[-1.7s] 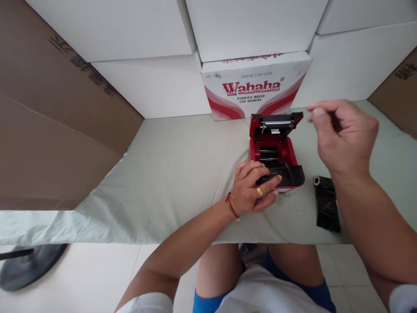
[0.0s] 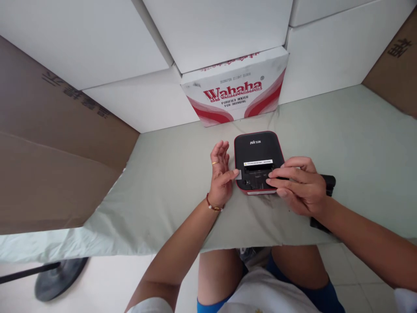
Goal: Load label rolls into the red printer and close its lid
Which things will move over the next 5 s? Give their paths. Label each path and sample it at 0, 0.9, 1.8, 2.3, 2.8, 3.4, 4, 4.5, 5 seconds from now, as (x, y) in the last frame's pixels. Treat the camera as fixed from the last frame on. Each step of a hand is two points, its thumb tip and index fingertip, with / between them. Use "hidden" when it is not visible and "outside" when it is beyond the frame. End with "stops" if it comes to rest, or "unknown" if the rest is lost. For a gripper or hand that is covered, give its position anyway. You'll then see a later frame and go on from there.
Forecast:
black label roll: hidden (252, 163) (305, 197) (276, 216) stops
black label roll: (325, 196) (325, 196) (322, 195) (321, 195) (292, 174) (255, 154) (255, 155) (249, 159) (249, 159)
left hand: (238, 169)/(223, 143) (241, 173)/(235, 144) (241, 174)/(235, 145) (241, 174)/(236, 145) (241, 172)/(235, 145) (253, 189)/(259, 172) (254, 190)/(262, 173) (262, 193)/(268, 178) (267, 195)/(275, 185)
right hand: (277, 189)/(265, 186) (261, 157)/(262, 164) (312, 174)/(315, 167) (325, 183)/(316, 175) (301, 169)/(297, 153) (261, 150)/(253, 144) (261, 150)/(258, 146) (256, 144)/(255, 150) (279, 124)/(269, 123)

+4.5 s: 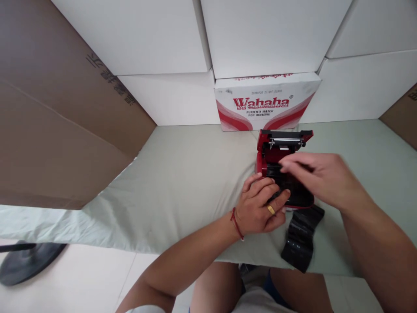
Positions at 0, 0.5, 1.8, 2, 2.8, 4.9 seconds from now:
black label roll: (275, 170) (275, 170) hidden hidden hidden (305, 170)
left hand: (281, 208)/(292, 194) (287, 211)/(297, 203) (254, 180)/(248, 153) (255, 171)/(255, 150) (264, 183)/(255, 150) (263, 181)/(258, 152)
right hand: (284, 159)/(280, 164) (313, 144)/(298, 140) (296, 206)/(289, 200) (294, 204)/(289, 199) (296, 207)/(292, 205) (309, 169)/(309, 156)

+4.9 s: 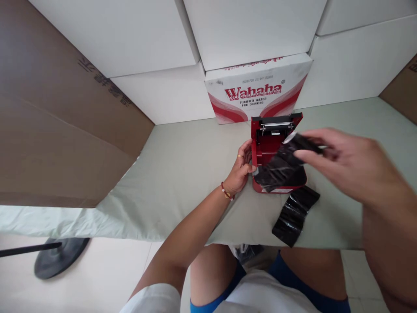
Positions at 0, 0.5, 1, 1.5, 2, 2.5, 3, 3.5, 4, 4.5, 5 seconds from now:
black label roll: (297, 213) (297, 213) (281, 175) (272, 155) (272, 159) stops
black label roll: (296, 153) (339, 205) (338, 214) stops
left hand: (257, 167)/(252, 141) (256, 168)/(252, 141) (256, 167)/(252, 141) (274, 193)/(277, 174) (279, 193)/(293, 181) (280, 193)/(295, 181) (273, 190)/(277, 168) (253, 167)/(259, 152) (255, 167)/(245, 139) (256, 170)/(245, 141) (252, 160)/(251, 143)
right hand: (300, 151)/(300, 139) (326, 188)/(319, 182) unknown

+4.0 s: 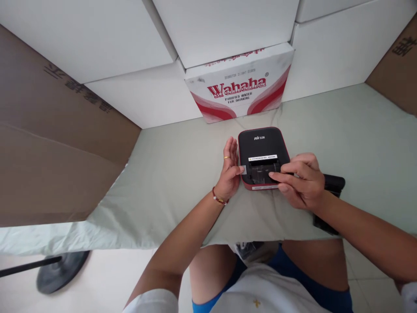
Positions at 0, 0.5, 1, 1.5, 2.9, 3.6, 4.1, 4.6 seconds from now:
black label roll: (258, 157) (258, 157) (259, 155) (263, 149) (296, 212) stops
black label roll: (330, 200) (330, 200) (330, 200) (330, 200) (285, 162) (261, 157) (256, 156) hidden
left hand: (243, 166)/(233, 138) (245, 168)/(233, 140) (240, 159)/(239, 141) (241, 154)/(240, 144) (232, 167)/(233, 149) (267, 189)/(277, 177) stops
right hand: (277, 185)/(267, 178) (276, 158)/(274, 168) (264, 150)/(261, 148) (262, 147)/(263, 141) (279, 154)/(276, 143) (260, 149)/(255, 145) (282, 111)/(273, 103) (289, 154)/(276, 149)

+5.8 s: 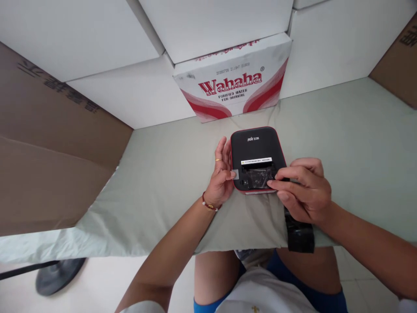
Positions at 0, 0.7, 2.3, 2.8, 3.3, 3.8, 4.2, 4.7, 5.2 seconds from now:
black label roll: (300, 233) (300, 233) hidden (260, 156) (257, 159) stops
black label roll: hidden (254, 161) hidden (309, 220) stops
left hand: (237, 171)/(226, 137) (239, 175)/(233, 141) (238, 172)/(234, 142) (239, 169)/(232, 144) (257, 196)/(259, 184) (254, 194)/(263, 188) (252, 194)/(250, 173) (229, 168)/(236, 150) (237, 173)/(223, 142)
right hand: (279, 190)/(268, 187) (258, 153)/(260, 156) unknown

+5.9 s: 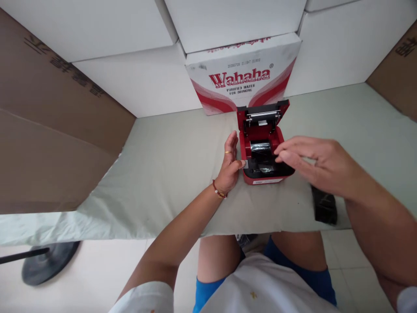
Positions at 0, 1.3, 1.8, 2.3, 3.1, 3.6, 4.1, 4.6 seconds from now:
black label roll: (261, 150) (314, 181) (296, 202) stops
black label roll: (324, 204) hidden (324, 192) (302, 178) (257, 150) hidden hidden hidden
left hand: (243, 163)/(234, 133) (244, 151)/(241, 136) (244, 151)/(240, 136) (240, 151)/(235, 137) (266, 181)/(274, 170) (267, 182)/(276, 172) (249, 175)/(247, 145) (242, 161)/(236, 139)
right hand: (277, 155)/(273, 167) (312, 159)/(320, 156) (323, 179)/(316, 171) unknown

